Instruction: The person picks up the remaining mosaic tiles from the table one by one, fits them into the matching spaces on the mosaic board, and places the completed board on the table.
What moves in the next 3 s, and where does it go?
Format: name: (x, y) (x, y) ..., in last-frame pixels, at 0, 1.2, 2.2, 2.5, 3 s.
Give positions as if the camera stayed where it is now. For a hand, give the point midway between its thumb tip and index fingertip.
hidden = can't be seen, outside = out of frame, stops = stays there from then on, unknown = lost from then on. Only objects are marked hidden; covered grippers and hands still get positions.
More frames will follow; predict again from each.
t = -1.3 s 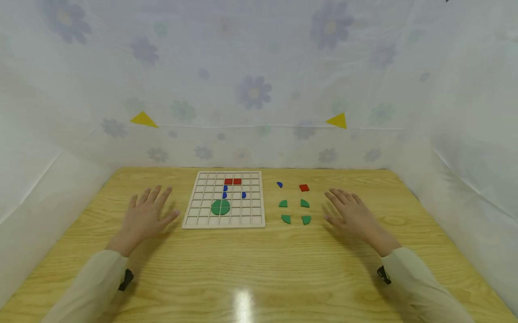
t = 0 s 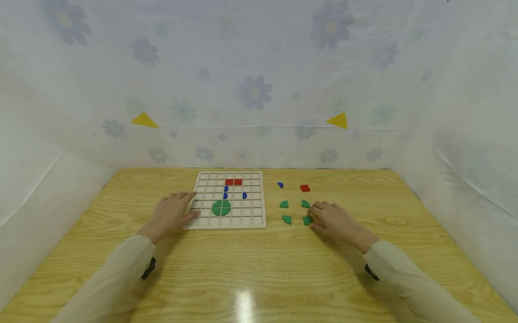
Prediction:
green quarter-circle tile: (307, 220) (306, 220) (291, 212) (280, 210) (263, 209)
right hand: (311, 221) (309, 222) (294, 213) (281, 212) (263, 210)

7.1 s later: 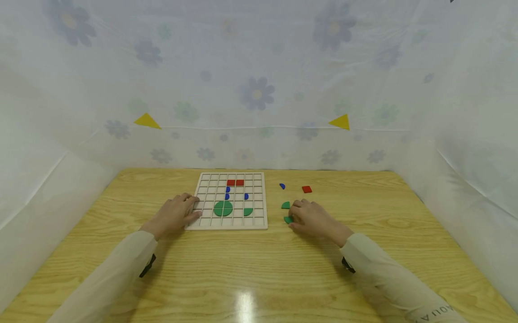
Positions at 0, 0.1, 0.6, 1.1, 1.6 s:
green quarter-circle tile: (288, 220) (288, 220) (288, 219) (282, 214) (266, 212)
right hand: (292, 223) (292, 223) (292, 222) (285, 216) (269, 214)

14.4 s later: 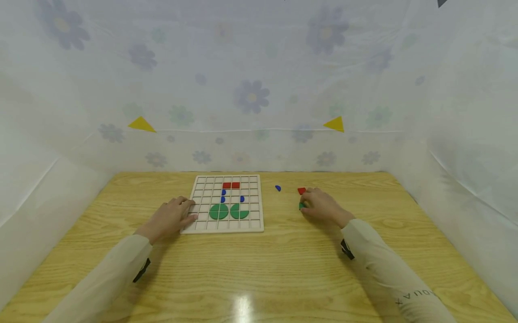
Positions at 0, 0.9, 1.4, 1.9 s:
green quarter-circle tile: (302, 205) (296, 203) (280, 204) hidden
right hand: (303, 209) (297, 205) (281, 206) unknown

